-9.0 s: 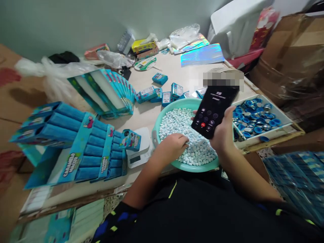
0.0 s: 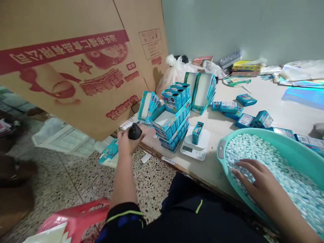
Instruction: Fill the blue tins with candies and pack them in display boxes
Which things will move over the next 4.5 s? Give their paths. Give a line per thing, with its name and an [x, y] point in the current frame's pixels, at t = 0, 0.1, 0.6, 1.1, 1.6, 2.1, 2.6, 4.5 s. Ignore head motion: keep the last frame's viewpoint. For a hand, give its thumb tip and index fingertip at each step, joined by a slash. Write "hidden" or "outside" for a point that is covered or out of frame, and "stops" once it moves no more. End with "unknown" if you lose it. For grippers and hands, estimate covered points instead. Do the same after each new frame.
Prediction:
black smartphone: [135, 132] [140, 133] [147, 132] stops
blue candy tin: [197, 133] [197, 133] [197, 133] [197, 133] [197, 133] [197, 133] [197, 133] [159, 92]
left hand: [145, 136]/[134, 129] [146, 139]/[140, 127] [151, 138]/[148, 131] [186, 152]/[183, 156] [204, 130]/[197, 131] [223, 160]/[222, 162] [221, 164]/[217, 162] [160, 97]/[164, 81]
right hand: [234, 171]/[232, 167] [235, 172]/[232, 167] [234, 170]/[230, 164] [241, 166]/[233, 165] [247, 162]/[240, 162] [238, 132]/[235, 133] [206, 122]/[198, 123] [239, 148]/[237, 145]

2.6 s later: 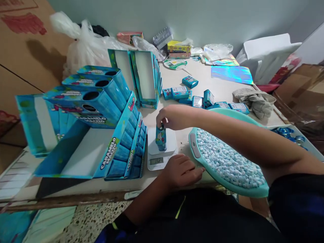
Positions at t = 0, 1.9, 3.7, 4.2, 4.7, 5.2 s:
blue candy tin: [180, 92] [180, 92] [222, 117] [214, 113] [216, 120] [219, 118]
left hand: [204, 170]/[200, 172] outside [228, 121]/[224, 109] [228, 120]/[216, 106] [226, 124]/[219, 113] [230, 124]/[223, 112]
right hand: [167, 124]/[159, 129] [206, 137]/[202, 134] [212, 132]/[210, 123] [221, 149]/[215, 129] [217, 150]/[212, 136] [248, 123]/[249, 123]

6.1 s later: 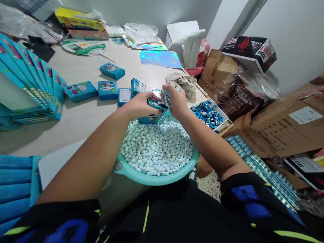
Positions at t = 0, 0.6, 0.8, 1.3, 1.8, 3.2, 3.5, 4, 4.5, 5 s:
left hand: [162, 114]/[160, 104] [167, 116]/[163, 106] [167, 117]/[163, 108] [161, 108]/[166, 109] [162, 106]/[162, 108] [158, 107]/[160, 111] [155, 106]/[158, 110] stops
right hand: [163, 85]/[166, 87] [165, 87]/[169, 89] [166, 89]/[169, 90] [168, 86]/[173, 93] [169, 85]/[171, 92] [161, 92]/[159, 103] [160, 92]/[159, 104] [164, 90]/[161, 99] [165, 107]/[158, 104] [158, 107]/[159, 105]

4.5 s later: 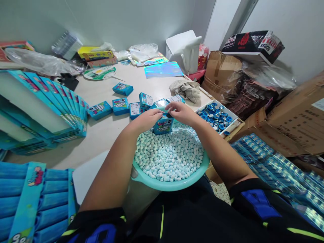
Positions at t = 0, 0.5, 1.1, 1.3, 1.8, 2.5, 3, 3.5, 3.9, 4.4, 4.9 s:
left hand: [163, 114]/[167, 115] [163, 114]/[167, 117] [158, 111]/[160, 117] [156, 110]/[155, 117] [158, 115]/[166, 112] [172, 127]/[172, 118] [172, 127]/[171, 117] [170, 120]/[170, 116] [170, 118]/[164, 118] [174, 123]/[173, 118] [173, 117]/[164, 111]
right hand: [172, 114]/[165, 112] [165, 115]/[166, 113] [165, 106]/[170, 111] [152, 146]/[153, 138] [154, 161]/[153, 154] [172, 100]/[172, 104] [174, 99]/[175, 108] [177, 88]/[168, 107] [175, 90]/[170, 102] [168, 99]/[166, 107] [168, 101]/[165, 109]

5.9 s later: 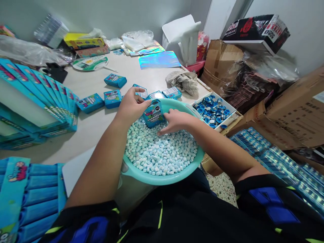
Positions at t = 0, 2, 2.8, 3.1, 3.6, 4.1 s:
blue candy tin: [153, 113] [158, 118] [156, 116] [155, 119] [151, 116] [67, 162]
left hand: [153, 101]/[146, 92] [165, 120]/[163, 116] [161, 120]/[163, 110] [161, 120]/[162, 111] [157, 121]/[155, 108] [79, 159]/[58, 151]
right hand: [157, 136]/[164, 122] [156, 107]/[154, 117] [163, 115]/[159, 109] [162, 116]/[161, 114] [157, 116]/[156, 109] [138, 144]/[136, 143]

